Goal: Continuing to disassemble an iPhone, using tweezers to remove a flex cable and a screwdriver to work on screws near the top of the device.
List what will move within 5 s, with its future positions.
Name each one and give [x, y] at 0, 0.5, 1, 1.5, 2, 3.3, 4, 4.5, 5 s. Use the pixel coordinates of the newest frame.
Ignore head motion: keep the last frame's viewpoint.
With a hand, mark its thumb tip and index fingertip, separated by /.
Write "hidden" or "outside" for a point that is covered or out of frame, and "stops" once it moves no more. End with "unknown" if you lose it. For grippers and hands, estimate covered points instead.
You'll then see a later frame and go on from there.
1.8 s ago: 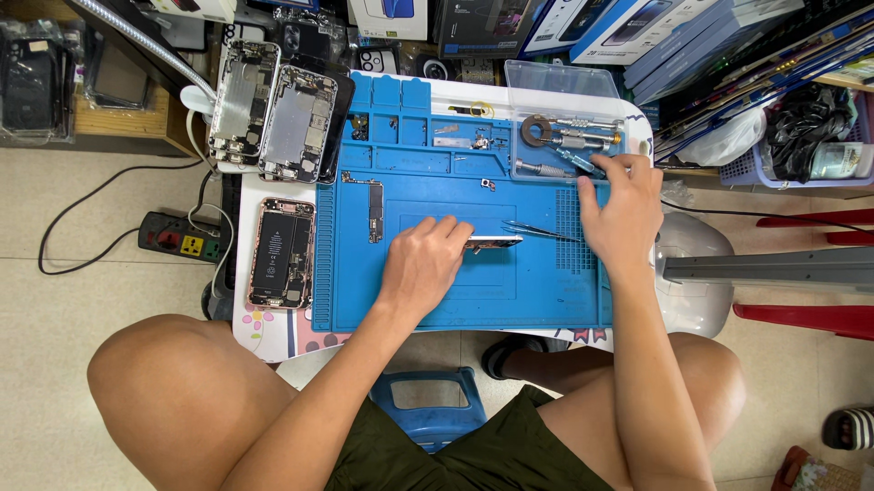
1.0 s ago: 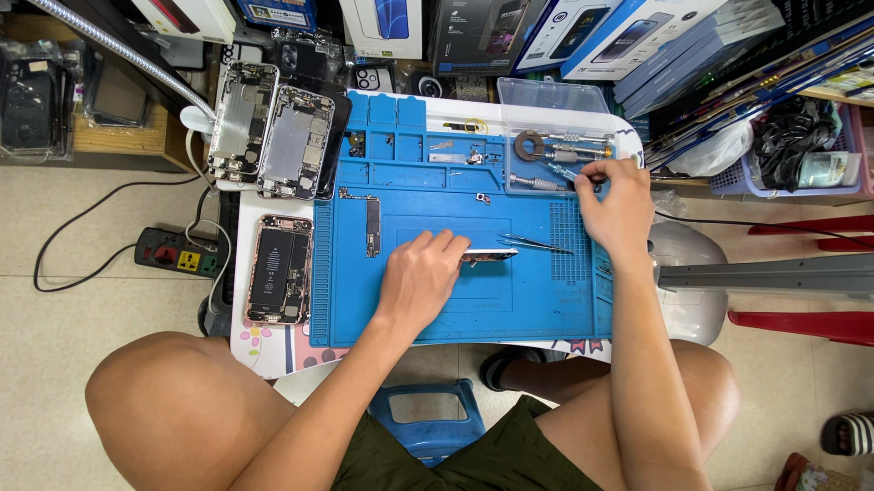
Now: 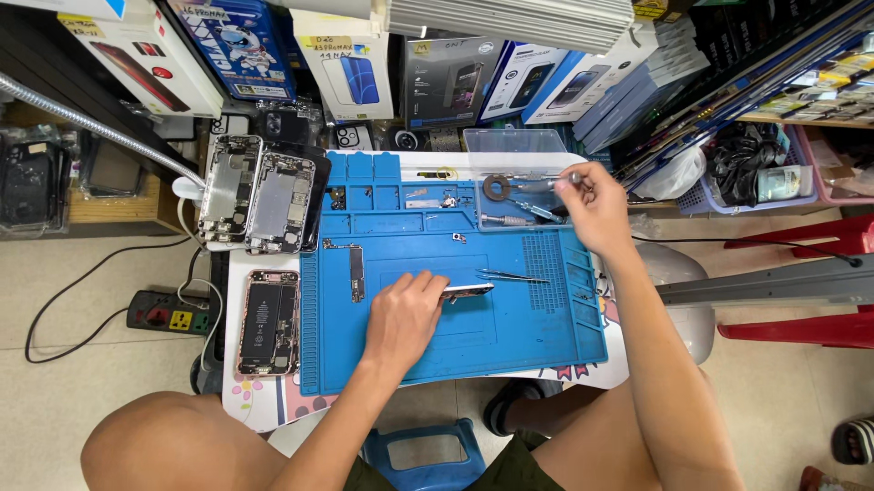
grey precision screwdriver: [568, 180] [516, 226] [473, 206] [458, 211] [455, 213] [454, 213] [454, 213] [467, 208] [470, 221]
right hand: [560, 184]/[561, 174] [500, 222]/[502, 225] [481, 203]/[473, 199] [462, 209]/[459, 203] [461, 212]/[457, 204] [461, 211]/[456, 204] [459, 212]/[456, 204] [472, 206]/[467, 199] [474, 217]/[471, 211]

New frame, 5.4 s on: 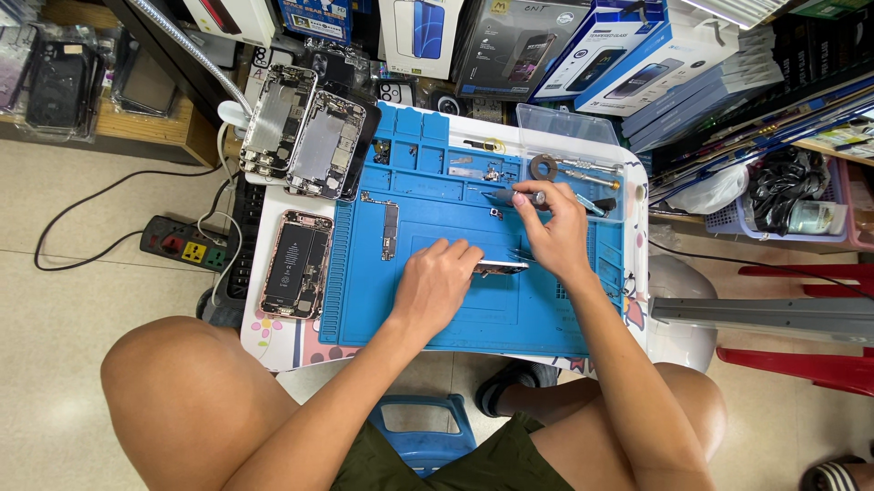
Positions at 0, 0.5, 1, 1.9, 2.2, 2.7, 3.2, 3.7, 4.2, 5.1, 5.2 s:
grey precision screwdriver: [513, 198] [600, 178] [588, 193] stops
right hand: [517, 196]/[516, 187] [602, 190]/[610, 183] [579, 193]/[583, 185] [574, 190]/[574, 190] [574, 189]/[575, 184] [574, 192]/[574, 183] [573, 182]/[574, 185] [574, 186]/[576, 181] [576, 191]/[578, 180] [570, 193]/[570, 187] [571, 193]/[572, 187]

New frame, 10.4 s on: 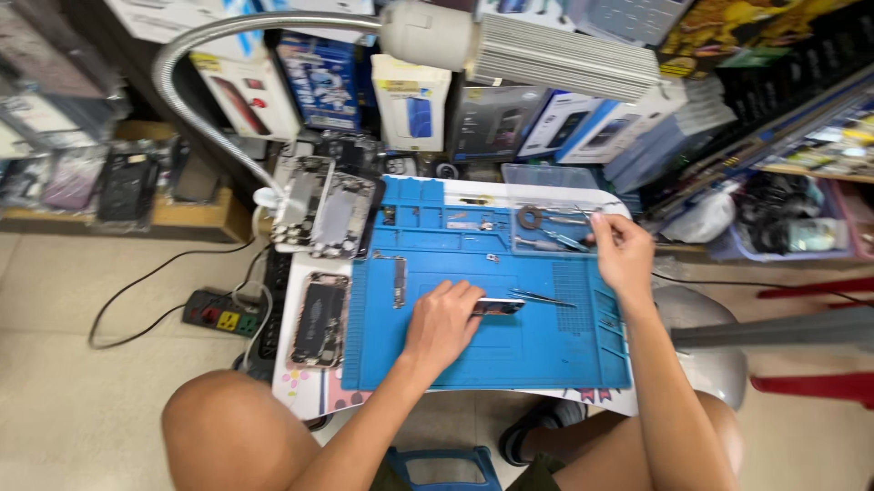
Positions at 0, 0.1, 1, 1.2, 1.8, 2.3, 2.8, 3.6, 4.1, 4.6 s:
rose gold iPhone housing: hidden hidden [492, 303] [494, 306] [488, 315] [485, 319] stops
grey precision screwdriver: [593, 218] [597, 223] [636, 262] [633, 281] [623, 346] [599, 362] outside [777, 448] [779, 449] [771, 461]
left hand: [478, 318]/[481, 303] [479, 319]/[482, 303] [482, 291]/[490, 294] [483, 290]/[494, 291] [475, 294]/[484, 297] [480, 301]/[478, 300] [477, 307]/[476, 296] stops
right hand: [595, 217]/[589, 220] [609, 220]/[591, 230] [650, 262]/[631, 255] [618, 269]/[605, 266] [602, 328]/[594, 323] [583, 345]/[567, 347] [836, 483]/[821, 469] [763, 425]/[740, 414] [766, 427]/[743, 419] [789, 453]/[750, 429]

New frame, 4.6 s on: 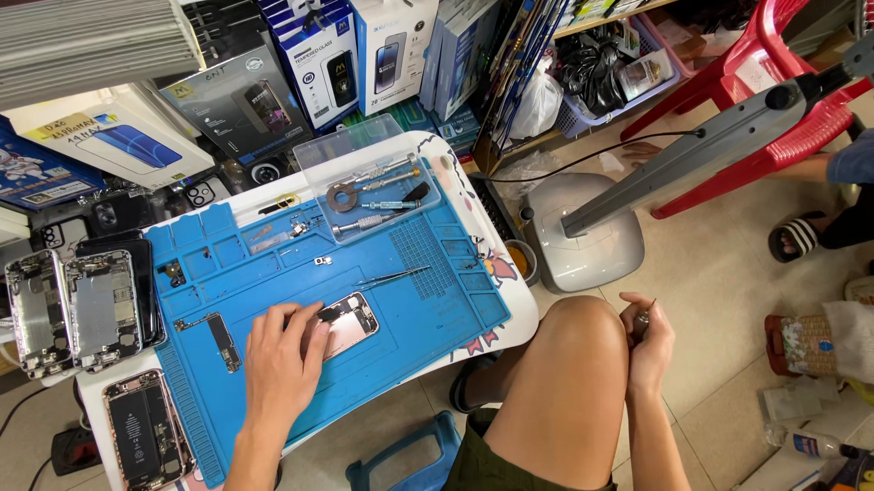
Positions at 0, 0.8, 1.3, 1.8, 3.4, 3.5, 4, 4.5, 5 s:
grey precision screwdriver: [642, 321] [403, 392] [375, 359] [367, 358] hidden [354, 362] stops
left hand: [321, 327]/[317, 306] [407, 400]/[422, 379] [385, 368]/[390, 349] [379, 365]/[380, 348] unknown
right hand: [652, 307]/[618, 300] [454, 380]/[442, 355] [747, 295]/[733, 297] [810, 292]/[784, 288] [594, 288]/[564, 286] [547, 287]/[522, 287] [565, 276]/[541, 271] [567, 259]/[538, 259] [546, 261]/[526, 266]

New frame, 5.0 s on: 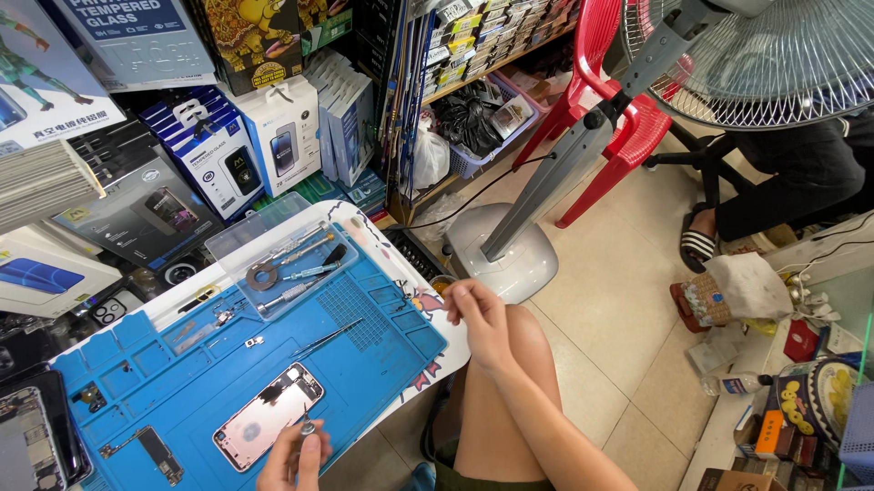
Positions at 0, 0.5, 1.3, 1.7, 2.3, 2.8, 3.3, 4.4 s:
grey precision screwdriver: [306, 431] [300, 426] [294, 431] [291, 428] [285, 429] [287, 430] [321, 409] [341, 317]
left hand: [316, 430]/[323, 424] [315, 428]/[317, 420] [297, 426]/[295, 415] [292, 425]/[288, 408] [280, 423]/[276, 410] [285, 423]/[279, 411] [314, 410]/[317, 395] [286, 436]/[265, 404]
right hand: [458, 288]/[444, 296] [535, 257]/[522, 259] [318, 437]/[322, 426] [317, 437]/[319, 421] [322, 424]/[328, 418] [319, 434]/[327, 424] [330, 420]/[331, 402] [328, 323]/[330, 316]

